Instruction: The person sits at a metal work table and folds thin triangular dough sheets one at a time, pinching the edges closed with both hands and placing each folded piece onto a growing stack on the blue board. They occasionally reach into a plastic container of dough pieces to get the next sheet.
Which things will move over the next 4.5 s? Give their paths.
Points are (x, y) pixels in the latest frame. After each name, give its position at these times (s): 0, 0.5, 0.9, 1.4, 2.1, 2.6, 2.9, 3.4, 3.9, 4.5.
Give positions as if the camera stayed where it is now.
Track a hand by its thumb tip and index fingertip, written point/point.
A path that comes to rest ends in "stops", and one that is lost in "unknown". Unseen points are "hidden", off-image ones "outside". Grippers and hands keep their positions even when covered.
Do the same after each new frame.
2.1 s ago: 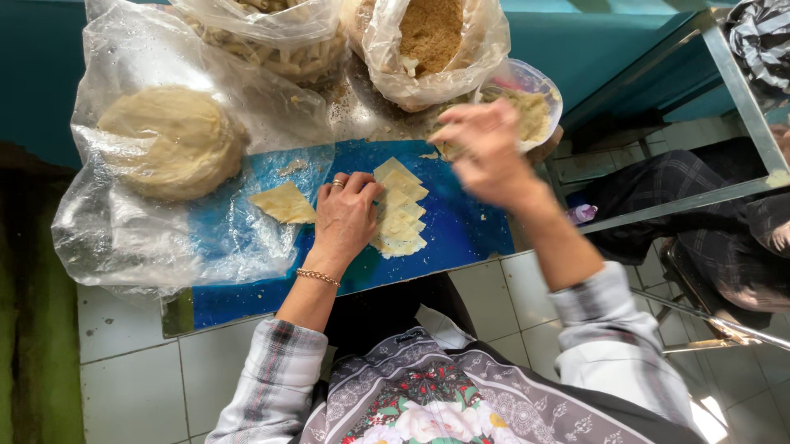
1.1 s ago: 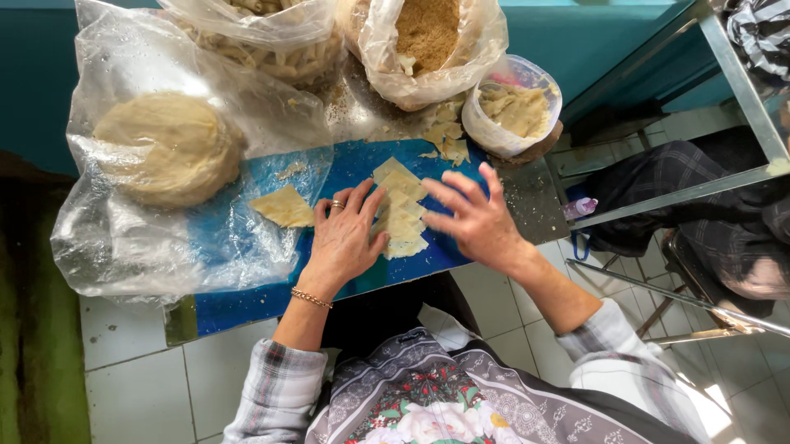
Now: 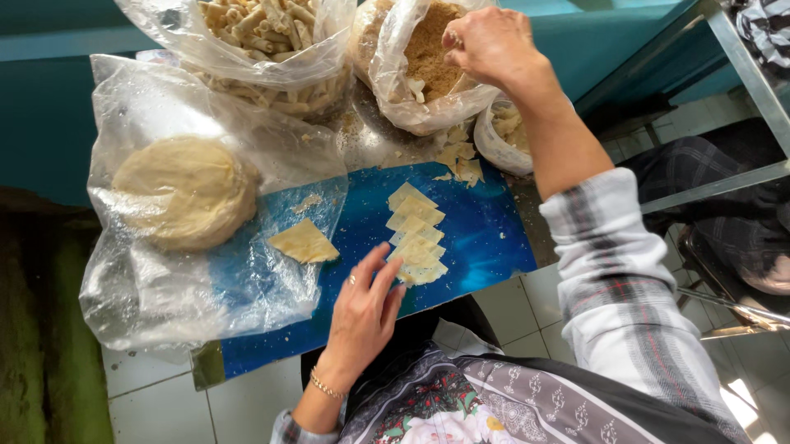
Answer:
small white plastic spoon: (416, 90) (416, 90) (416, 90) (419, 83) (422, 77) (432, 192) (424, 252) (432, 256) (428, 173) (424, 80)
left hand: (399, 287)/(395, 257) (385, 318)/(386, 297) (372, 345)/(373, 327) (381, 337)/(384, 319) (386, 306)/(389, 293) (376, 268)/(380, 253) (389, 276)/(401, 254) (390, 286)/(399, 269) (396, 277)/(384, 274) (398, 284)/(395, 276)
right hand: (443, 61)/(444, 45) (528, 119)/(528, 106) (415, 107)/(437, 107) (427, 89)/(423, 88) (432, 67)/(431, 73) (447, 177)/(442, 175) (431, 246)/(426, 238) (451, 244)/(443, 237) unknown

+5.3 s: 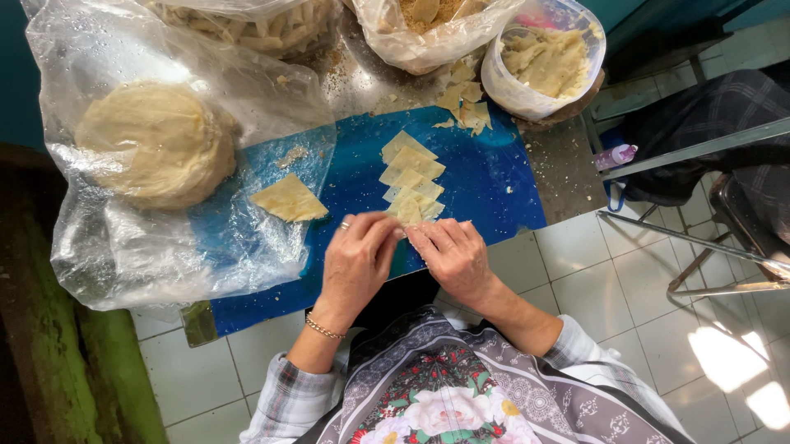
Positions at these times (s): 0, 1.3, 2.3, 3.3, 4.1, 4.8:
thin triangular dough sheet: (406, 220) (417, 248) (416, 246) (418, 247) (403, 236) hidden
left hand: (395, 235)/(394, 226) (407, 272)/(411, 261) (409, 262)/(412, 253) (405, 262)/(413, 251) (405, 234)/(399, 228) (415, 240)/(411, 221)
right hand: (422, 244)/(411, 225) (423, 260)/(423, 253) (419, 258)/(425, 249) (427, 259)/(426, 249) (417, 234)/(410, 219) outside

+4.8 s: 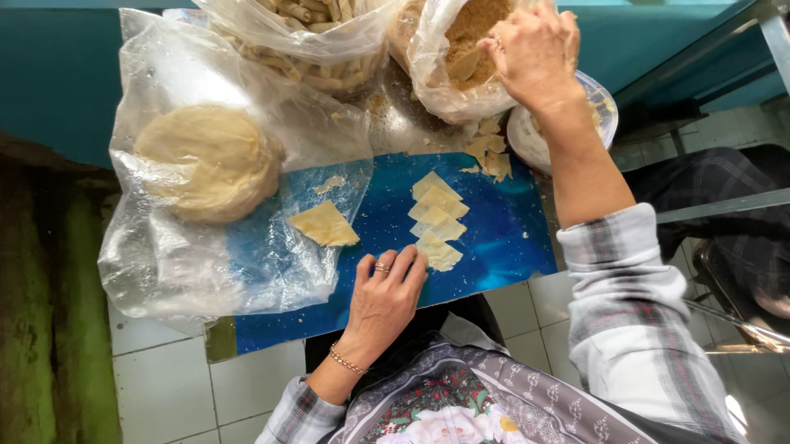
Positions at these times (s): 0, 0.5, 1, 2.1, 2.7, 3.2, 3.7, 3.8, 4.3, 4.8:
small white plastic spoon: (465, 64) (459, 71) (452, 61) (436, 258) (450, 238) (456, 156) (463, 68) stops
thin triangular dough sheet: (438, 253) (436, 257) (432, 257) (431, 256) (431, 256) (431, 256) (425, 258) (424, 258) (423, 258) (422, 251)
left hand: (422, 275)/(421, 255) (418, 286)/(415, 265) (424, 291)/(412, 268) (419, 286)/(418, 257) (413, 290)/(410, 263) (414, 277)/(413, 269) (398, 262)/(387, 254) (398, 262)/(389, 259) (410, 272)/(407, 263) (403, 279)/(414, 265)
right hand: (477, 38)/(493, 37) (484, 48)/(476, 39) (471, 48)/(467, 55) (448, 256)/(444, 244) (465, 225)/(467, 224) unknown

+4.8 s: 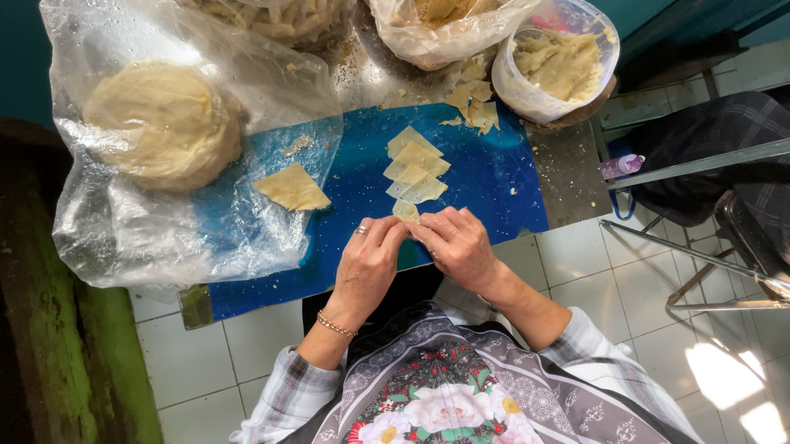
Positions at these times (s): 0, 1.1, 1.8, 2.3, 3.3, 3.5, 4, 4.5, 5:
thin triangular dough sheet: (406, 213) (404, 228) (412, 235) (416, 237) (417, 239) (412, 235) (406, 221) hidden hidden
left hand: (396, 242)/(406, 228) (398, 239)/(396, 235) (406, 241)/(404, 238) (402, 248)/(413, 238) (403, 248)/(406, 243) (403, 240)/(402, 232) (406, 225)/(400, 219) (400, 206)/(397, 188) (403, 210)/(403, 187)
right hand: (422, 238)/(411, 222) (410, 235)/(413, 229) (420, 240)/(421, 235) (521, 145)/(536, 121) (433, 243)/(420, 231) (419, 241)/(417, 234) (414, 235)/(408, 214) (323, 2)/outside (557, 108)/(563, 101)

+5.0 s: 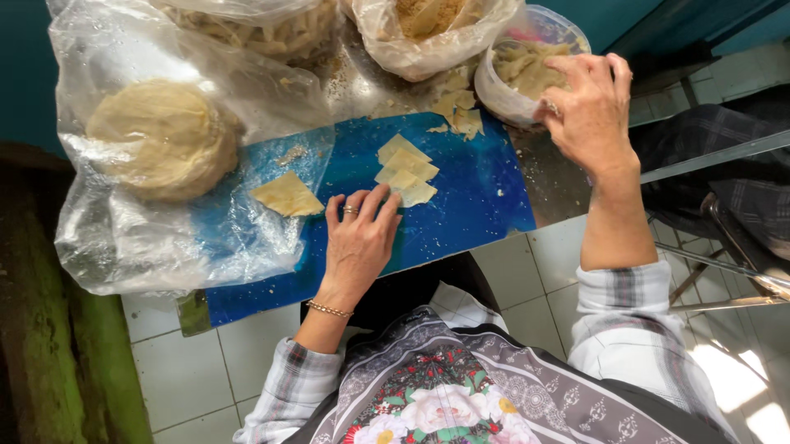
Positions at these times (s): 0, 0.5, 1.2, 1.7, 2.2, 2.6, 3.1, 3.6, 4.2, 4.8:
small white plastic spoon: (426, 16) (426, 16) (426, 16) (426, 16) (430, 21) (441, 0) (439, 28) (442, 5) (419, 180) (447, 113)
left hand: (397, 218)/(395, 196) (392, 215)/(392, 191) (397, 217)/(395, 192) (404, 220)/(403, 194) (407, 219)/(405, 194) (401, 216)/(400, 194) (383, 212)/(382, 194) (389, 218)/(388, 201) (389, 207)/(399, 184) (376, 209)/(373, 194)
right hand: (541, 117)/(546, 110) (526, 119)/(531, 105) (435, 179)/(408, 170) (441, 151)/(423, 142) (451, 9)/(454, 9) outside (474, 24)/(471, 27) outside/(468, 1) (432, 170)/(434, 167) (476, 109)/(474, 107)

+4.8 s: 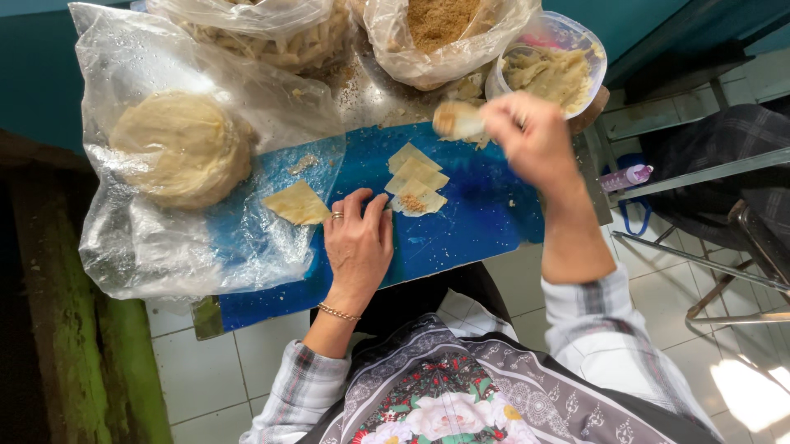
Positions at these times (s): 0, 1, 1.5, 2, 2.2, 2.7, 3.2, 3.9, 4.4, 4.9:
small white plastic spoon: (459, 120) (451, 30) stops
thin triangular dough sheet: (418, 203) (419, 202) (411, 197) (421, 220) (420, 234) (423, 230) (422, 230) (426, 221) (418, 218) hidden
left hand: (388, 213)/(385, 199) (410, 211)/(407, 201) (408, 198)/(402, 195) (399, 190)/(404, 182) (409, 231)/(410, 223) (416, 237)/(417, 236) (420, 233)/(418, 229) (422, 226)/(421, 223) (422, 211)/(416, 209) (401, 181)/(389, 173)
right hand: (490, 114)/(488, 112) (431, 204)/(441, 191) (418, 209)/(414, 193) (433, 221)/(431, 217) (430, 235)/(431, 233) (430, 236)/(432, 233) (429, 239)/(431, 230) (434, 219)/(435, 212) (424, 228)/(424, 205) (340, 3)/(351, 2)

